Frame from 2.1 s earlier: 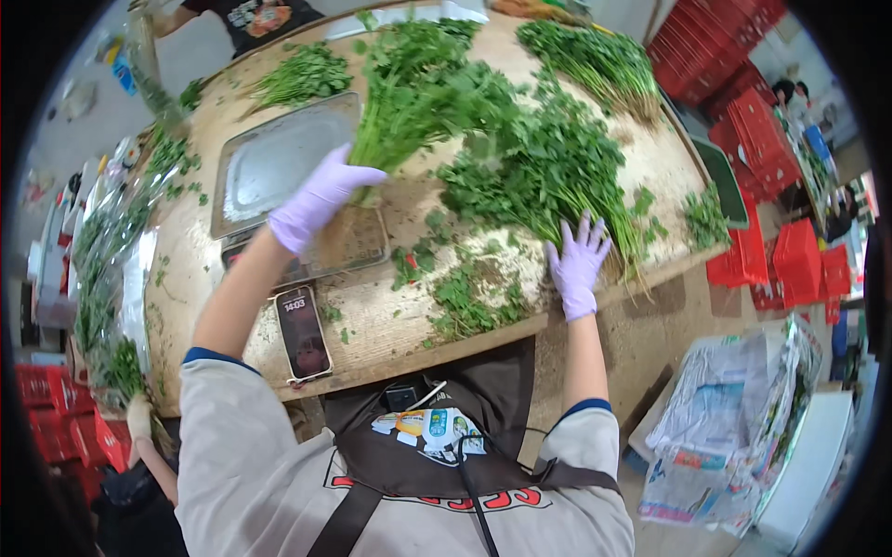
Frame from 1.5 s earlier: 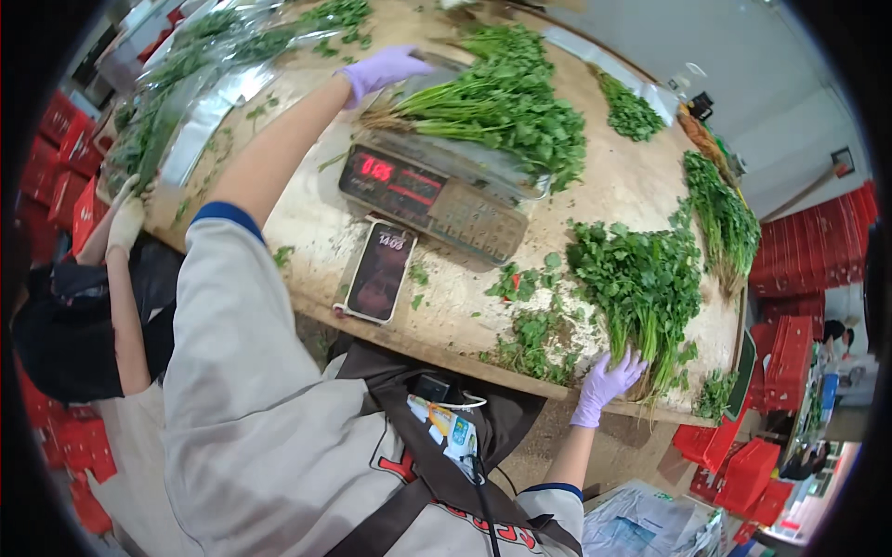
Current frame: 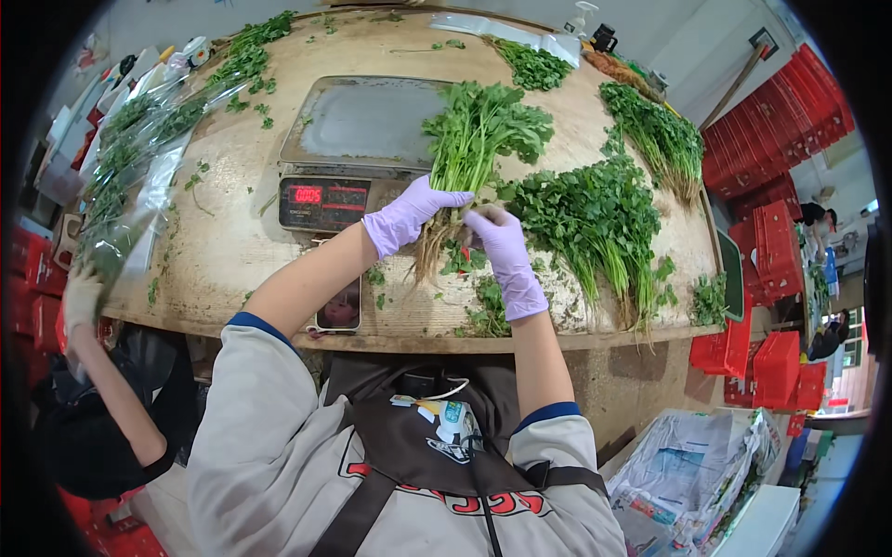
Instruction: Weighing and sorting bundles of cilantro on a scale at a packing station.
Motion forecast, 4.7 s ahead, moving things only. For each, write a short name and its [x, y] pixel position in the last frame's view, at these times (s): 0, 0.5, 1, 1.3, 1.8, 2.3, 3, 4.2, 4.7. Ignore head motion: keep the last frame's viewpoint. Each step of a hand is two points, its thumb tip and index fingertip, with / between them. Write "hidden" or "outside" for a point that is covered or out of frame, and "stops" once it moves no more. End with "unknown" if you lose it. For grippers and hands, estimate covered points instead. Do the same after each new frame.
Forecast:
cilantro bunch: [471, 150] [489, 146] [225, 184] [279, 181] [279, 181] [279, 181] hidden hidden hidden
cilantro bunch: hidden hidden [556, 231] [535, 230] [528, 222] [522, 224] [530, 139] hidden [499, 84]
cilantro bunch: hidden hidden hidden hidden hidden hidden [623, 240] [606, 233] [528, 229]
left hand: [470, 192]/[472, 184] [477, 188]/[475, 173] [223, 215]/[210, 199] [517, 260]/[530, 278] [548, 274]/[554, 287] [552, 273]/[554, 275] [510, 181]/[506, 166] [438, 37]/[435, 2] [554, 267]/[556, 279]
right hand: [466, 207]/[464, 215] [502, 208]/[497, 212] [587, 301]/[600, 308] [555, 289]/[560, 292] [591, 281]/[598, 283] [574, 286]/[564, 283] [624, 294]/[611, 292] [590, 292]/[603, 289] [596, 280]/[615, 270]

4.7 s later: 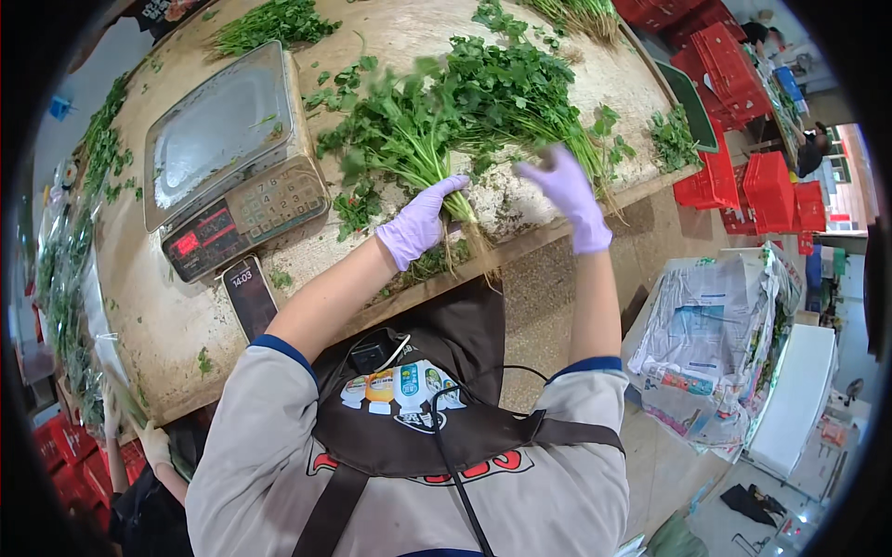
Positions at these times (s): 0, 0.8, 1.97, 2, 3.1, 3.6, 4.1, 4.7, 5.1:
cilantro bunch: [411, 146] [391, 137] [374, 101] [363, 89] [181, 151] [202, 138] [110, 329] stops
cilantro bunch: [537, 100] [548, 66] [498, 72] [505, 70] [517, 92] [505, 92] [493, 103] [496, 134] [517, 138]
left hand: [459, 173]/[469, 185] [444, 187]/[449, 184] [419, 122]/[417, 120] [408, 120]/[403, 116] [232, 159]/[232, 150] [175, 185]/[156, 164] [272, 234]/[267, 213] [479, 243]/[455, 230] [455, 276]/[468, 288]
right hand: [518, 167]/[540, 144] [556, 129]/[554, 141] [518, 118]/[509, 126] [524, 117]/[516, 125] [542, 120]/[533, 126] [524, 117]/[513, 123] [513, 122]/[496, 127] [540, 145]/[497, 132] [553, 164]/[532, 164]

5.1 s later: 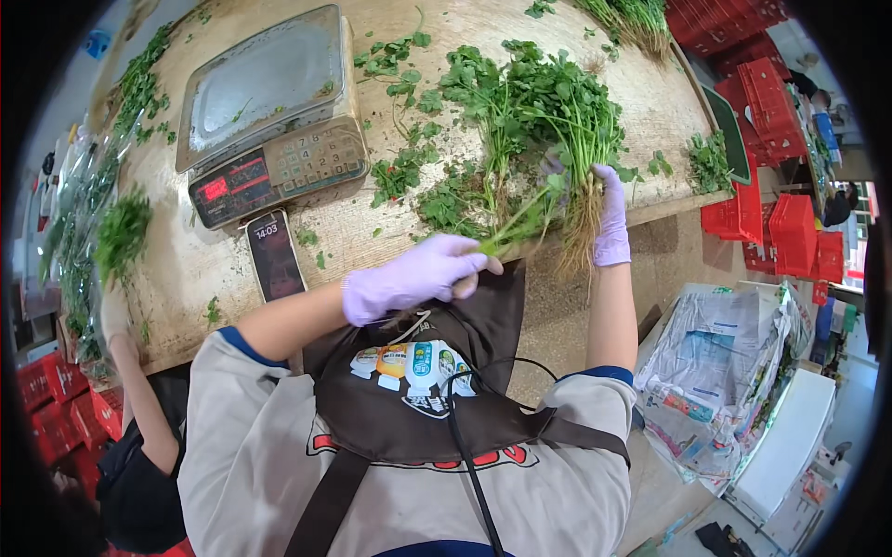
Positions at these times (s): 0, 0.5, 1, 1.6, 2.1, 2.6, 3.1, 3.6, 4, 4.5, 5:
cilantro bunch: [564, 132] [564, 120] [540, 134] [530, 133] [502, 113] [300, 44] [268, 75] [158, 127] [141, 210] [122, 228] [122, 228]
small cilantro bunch: hidden hidden hidden hidden [573, 162] [599, 139] [585, 135] [549, 116] [263, 50] [240, 82] outside
left hand: [489, 255]/[499, 270] [511, 167]/[479, 145] [536, 163]/[539, 169] [529, 186]/[525, 162] [507, 175]/[504, 154] [233, 96]/[232, 67] [220, 111]/[208, 89] [157, 187]/[142, 188] [147, 236]/[131, 235] [181, 122]/[171, 121] outside
right hand: [595, 165]/[574, 161] [582, 157]/[572, 153] [561, 169]/[548, 170] [535, 196]/[530, 190] [573, 184]/[560, 190] [612, 182]/[604, 198] [590, 175]/[581, 187] [550, 124]/[528, 126] [256, 112]/[269, 103] [593, 105]/[591, 78] [584, 102]/[571, 76]

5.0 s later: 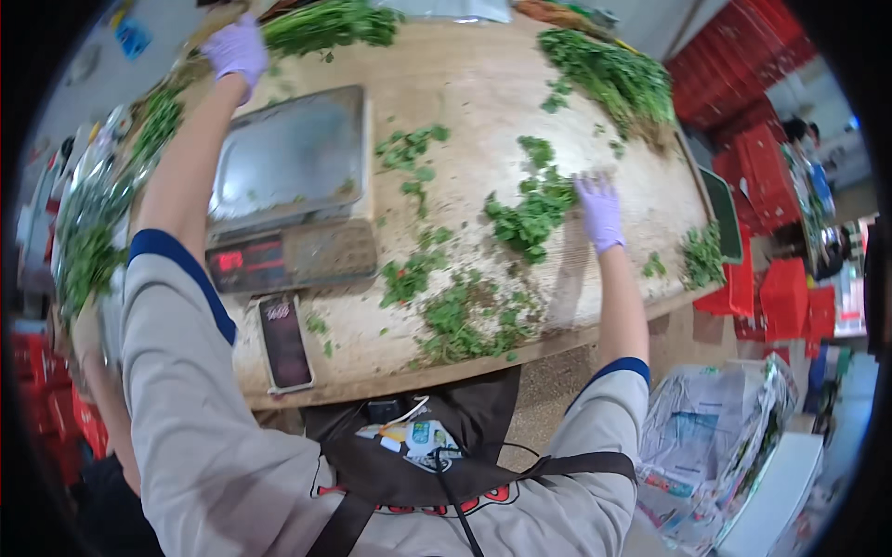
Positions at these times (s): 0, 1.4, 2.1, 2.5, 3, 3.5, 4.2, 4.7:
small cilantro bunch: [318, 28] [305, 68] stops
cilantro bunch: [534, 209] [475, 120] [450, 190] [494, 222] [496, 225] [434, 160] [277, 154] [252, 164]
large cilantro pile: [613, 81] [585, 108] [557, 227] [576, 239] [548, 236] stops
left hand: [262, 46]/[250, 20] [511, 192]/[501, 156] [464, 285]/[474, 259] [512, 298]/[523, 294] [508, 276]/[503, 274] [415, 230]/[423, 206] [223, 157]/[211, 123] [250, 193]/[252, 189]
right hand: [588, 203]/[578, 177] [592, 173]/[592, 169] [582, 270]/[609, 273] [563, 288]/[584, 285] [525, 293]/[534, 286] [526, 271]/[542, 242] [536, 275]/[546, 256] [539, 275]/[555, 277]

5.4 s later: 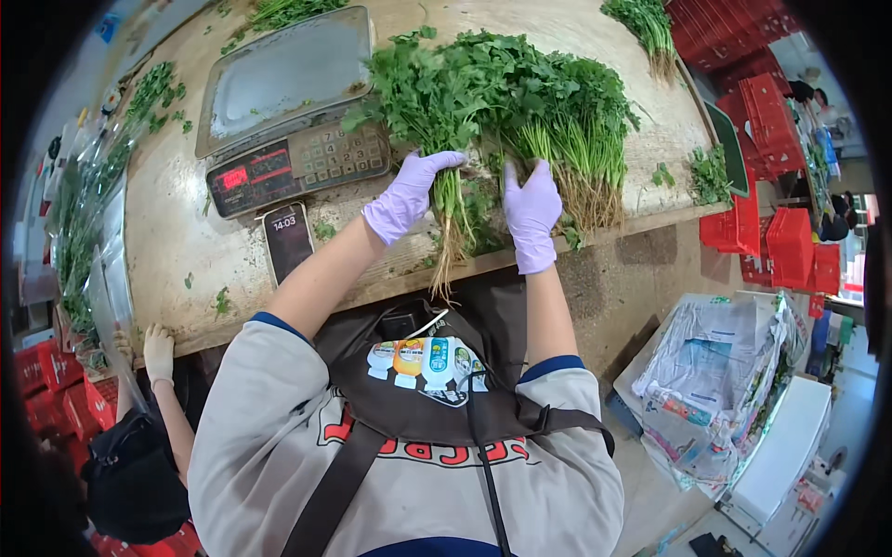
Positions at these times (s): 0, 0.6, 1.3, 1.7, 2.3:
cilantro bunch: [432, 118] [341, 100] [177, 229] stops
cilantro bunch: hidden hidden [538, 118] [494, 124] [499, 138]
left hand: [459, 155]/[460, 154] [350, 159]/[319, 136] [333, 173]/[326, 157] [477, 138]/[504, 150] [486, 145]/[493, 149]
right hand: [515, 159]/[529, 163] [518, 171]/[545, 165] [565, 144]/[565, 152] [533, 167]/[518, 170] [555, 160]/[538, 170]

